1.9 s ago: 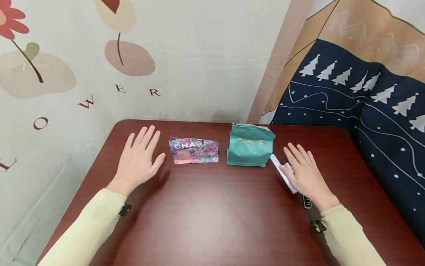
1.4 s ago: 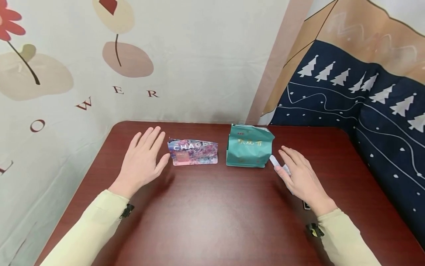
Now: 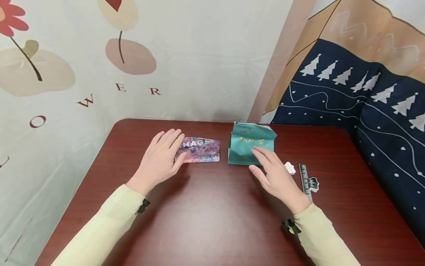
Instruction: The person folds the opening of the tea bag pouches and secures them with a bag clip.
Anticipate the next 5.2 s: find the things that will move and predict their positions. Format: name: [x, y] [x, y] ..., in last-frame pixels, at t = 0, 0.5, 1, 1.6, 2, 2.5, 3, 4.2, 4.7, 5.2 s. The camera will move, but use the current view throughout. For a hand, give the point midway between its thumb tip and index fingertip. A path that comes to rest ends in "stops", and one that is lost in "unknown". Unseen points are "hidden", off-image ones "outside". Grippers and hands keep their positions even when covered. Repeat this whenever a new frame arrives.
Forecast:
pink and purple floral tea pouch: [197, 149] [197, 149] [197, 149] [197, 149] [203, 150] [203, 150] [202, 153] [200, 156] stops
left hand: [178, 144] [184, 143] [189, 143] [193, 143] [195, 144] [194, 146] [193, 146] [192, 148] [195, 147] [196, 149]

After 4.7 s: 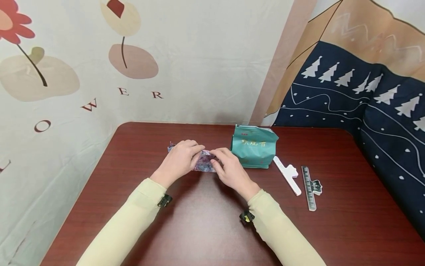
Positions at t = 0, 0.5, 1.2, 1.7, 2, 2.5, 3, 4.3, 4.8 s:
left hand: [197, 150] [198, 152] [195, 153] [192, 153] [194, 152] [192, 152] [191, 153] [200, 157] [200, 158]

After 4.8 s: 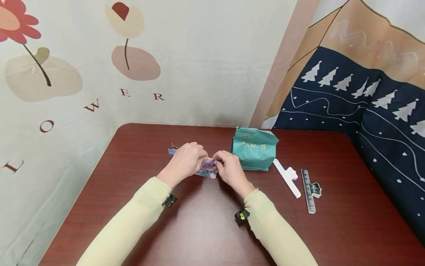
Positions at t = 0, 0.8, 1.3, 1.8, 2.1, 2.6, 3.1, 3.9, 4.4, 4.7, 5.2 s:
left hand: [201, 159] [201, 160] [195, 158] [193, 159] [188, 159] [192, 156] stops
right hand: [208, 161] [207, 160] [204, 161] [203, 161] [203, 161] [204, 161] [205, 162] [207, 163] [214, 166] [220, 166] [234, 169]

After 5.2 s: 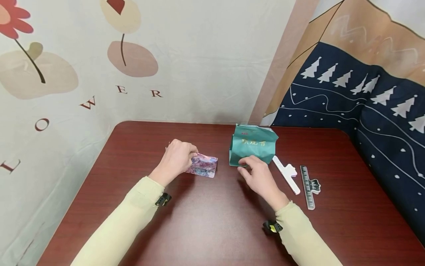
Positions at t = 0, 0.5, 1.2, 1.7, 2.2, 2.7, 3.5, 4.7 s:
right hand: [233, 167] [249, 167] [261, 166] [271, 164] [278, 162] [281, 165] [285, 171] [292, 162]

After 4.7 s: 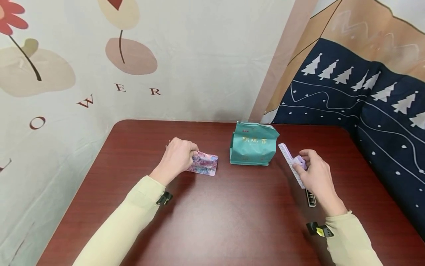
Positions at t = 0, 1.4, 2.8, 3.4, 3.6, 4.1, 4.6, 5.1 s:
pale lilac bag clip: [294, 165] [265, 163] [242, 165] [237, 165] [236, 164] [235, 164] [233, 164] [230, 164]
right hand: [293, 159] [264, 161] [239, 164] [234, 165] [233, 164] [231, 163] [229, 163] [227, 163]

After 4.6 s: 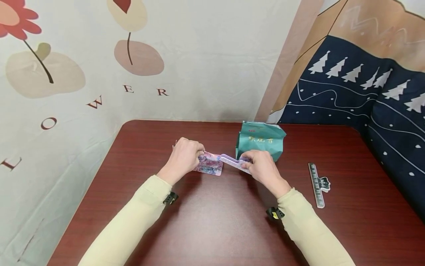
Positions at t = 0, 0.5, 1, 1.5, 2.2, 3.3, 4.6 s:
pale lilac bag clip: [238, 163] [236, 163] [236, 163] [235, 162] [230, 162] [227, 162] [220, 159]
right hand: [235, 163] [232, 163] [231, 162] [230, 162] [226, 162] [223, 162] [217, 160]

